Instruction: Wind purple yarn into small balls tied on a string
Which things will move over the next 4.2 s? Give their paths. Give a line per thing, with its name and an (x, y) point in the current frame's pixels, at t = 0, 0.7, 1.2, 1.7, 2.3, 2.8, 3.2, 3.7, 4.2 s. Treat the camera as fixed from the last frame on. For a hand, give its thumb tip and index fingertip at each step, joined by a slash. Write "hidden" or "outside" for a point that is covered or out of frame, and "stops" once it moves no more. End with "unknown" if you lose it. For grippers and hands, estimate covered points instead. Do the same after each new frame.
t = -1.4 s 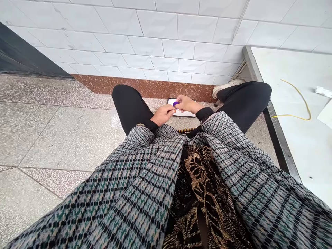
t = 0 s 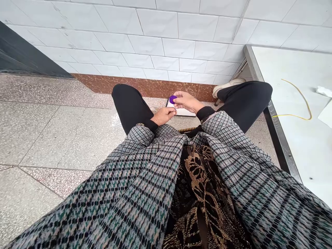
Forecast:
small purple yarn ball: (173, 100) (172, 101) (171, 110) (175, 109) (174, 101) (171, 111) (175, 103) (171, 104) (172, 110)
left hand: (175, 113)/(174, 116) (174, 111)/(174, 115) (169, 105)/(169, 108) (173, 109)/(172, 112) (176, 114)/(175, 117) (168, 106)/(169, 108) (175, 113)/(175, 116) (172, 110)/(172, 113) (168, 106)/(169, 109)
right hand: (173, 102)/(173, 98) (172, 102)/(173, 99) (172, 113)/(172, 108) (175, 112)/(175, 107) (174, 104)/(174, 99) (171, 113)/(172, 111) (175, 106)/(176, 103) (171, 107)/(172, 103) (173, 114)/(172, 111)

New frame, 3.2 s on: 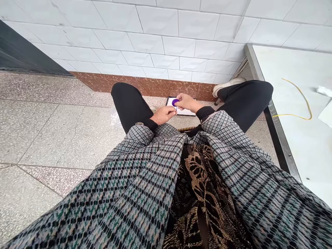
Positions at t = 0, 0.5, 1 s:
small purple yarn ball: (175, 102) (171, 104) (172, 110)
left hand: (175, 112)/(175, 115) (172, 109)/(172, 112) (168, 105)/(169, 108)
right hand: (175, 105)/(176, 102) (171, 106)/(172, 102) (173, 113)/(172, 110)

